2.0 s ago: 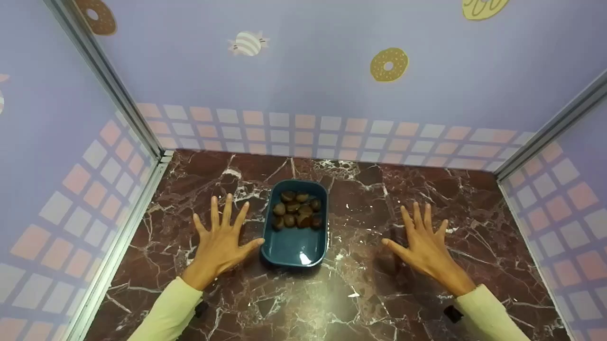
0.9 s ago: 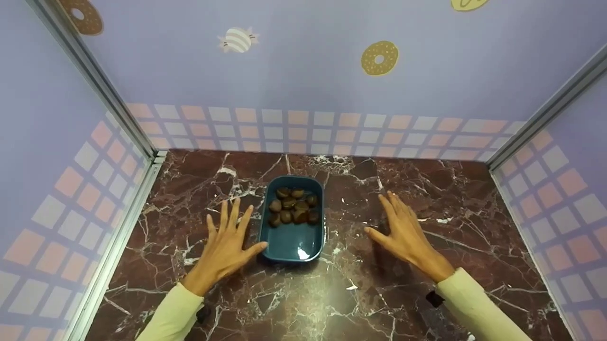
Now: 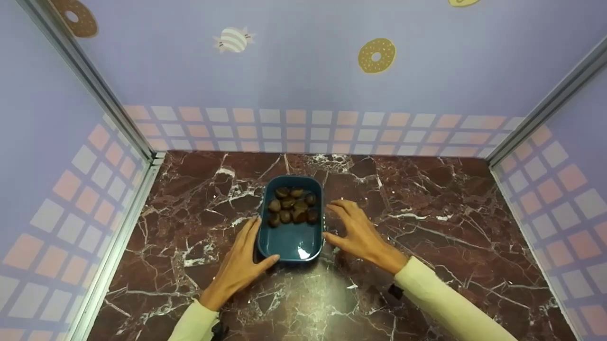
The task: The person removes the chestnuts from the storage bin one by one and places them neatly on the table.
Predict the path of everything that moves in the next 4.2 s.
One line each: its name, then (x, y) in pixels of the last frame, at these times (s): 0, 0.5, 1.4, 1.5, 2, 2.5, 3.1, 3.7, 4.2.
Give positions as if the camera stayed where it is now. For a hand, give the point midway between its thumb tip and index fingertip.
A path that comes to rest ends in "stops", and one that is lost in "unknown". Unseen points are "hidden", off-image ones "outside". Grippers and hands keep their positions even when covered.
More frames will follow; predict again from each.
brown chestnut: (299, 217) (299, 217) (299, 217) (299, 217) (297, 222) (298, 222) (314, 220) (338, 217) (342, 219)
right hand: (322, 216) (304, 217) (295, 215) (295, 215) (294, 219) (293, 218) (311, 217) (335, 215) (338, 215)

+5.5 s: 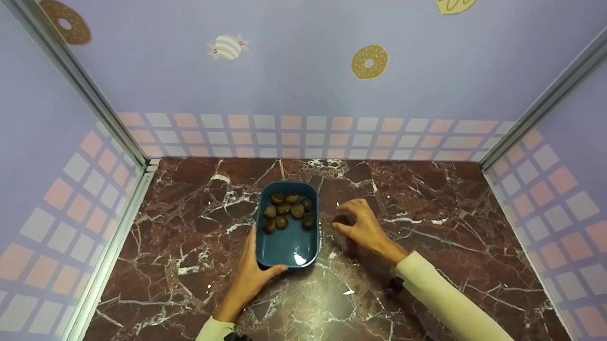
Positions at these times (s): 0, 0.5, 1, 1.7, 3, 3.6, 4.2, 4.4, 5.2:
dark brown chestnut: (307, 222) (307, 222) (307, 222) (305, 230) (315, 229) (337, 227) (356, 226) stops
right hand: (332, 214) (308, 219) (297, 221) (296, 231) (309, 227) (330, 225) (349, 223) (352, 223) (354, 221)

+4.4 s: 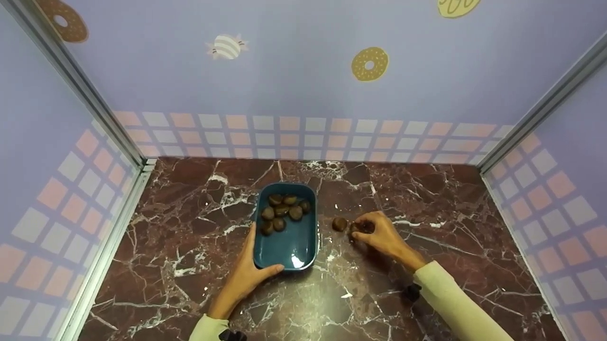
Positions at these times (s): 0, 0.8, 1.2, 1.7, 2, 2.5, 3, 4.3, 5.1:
right hand: (350, 225) (352, 224) (351, 221) (346, 218) (332, 218) (311, 219) (294, 222) (274, 223) (275, 230)

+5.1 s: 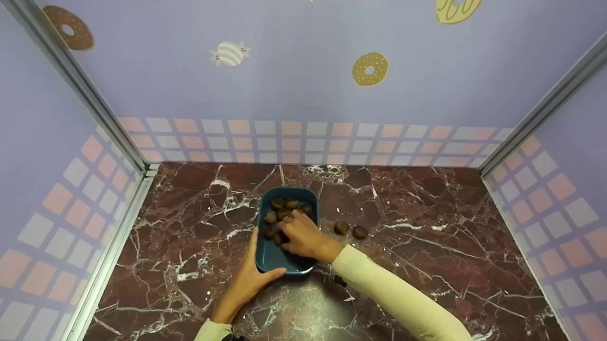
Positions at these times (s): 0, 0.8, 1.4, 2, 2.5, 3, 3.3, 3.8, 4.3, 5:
brown chestnut: (280, 237) (291, 223) (318, 223) (340, 225) (360, 229) (376, 233) (378, 234) (378, 234) hidden hidden
right hand: (277, 234) (288, 221) (315, 221) (337, 223) (358, 226) (374, 229) (375, 230) (374, 229) (365, 220) (330, 215)

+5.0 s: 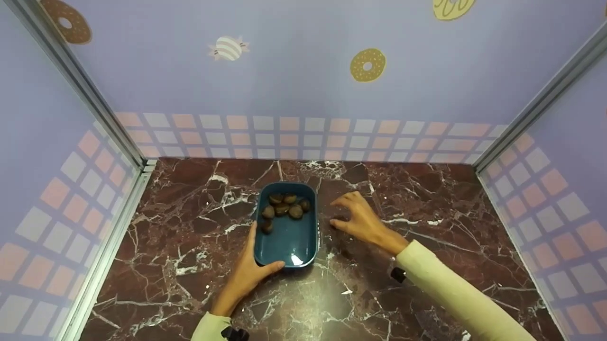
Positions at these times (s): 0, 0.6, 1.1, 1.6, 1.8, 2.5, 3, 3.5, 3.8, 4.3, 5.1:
brown chestnut: (295, 211) (295, 211) (295, 211) (295, 211) (295, 212) (298, 214) (306, 217) (327, 219) (338, 221) (364, 225) (384, 226)
right hand: (327, 210) (307, 211) (295, 211) (291, 206) (290, 208) (293, 209) (301, 213) (321, 218) (334, 220) (358, 223) (380, 221)

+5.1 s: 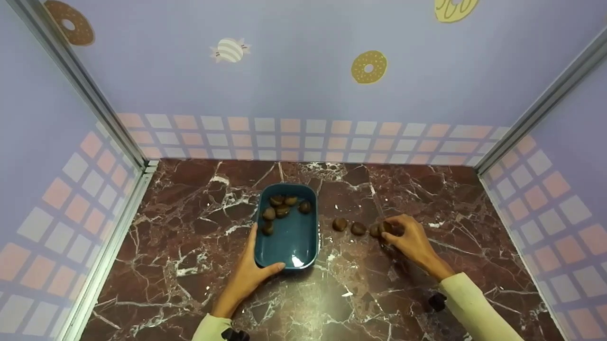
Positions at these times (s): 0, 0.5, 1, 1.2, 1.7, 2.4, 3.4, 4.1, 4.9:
right hand: (381, 223) (388, 225) (388, 225) (389, 223) (374, 213) (330, 212) (291, 220) (277, 222) (268, 228)

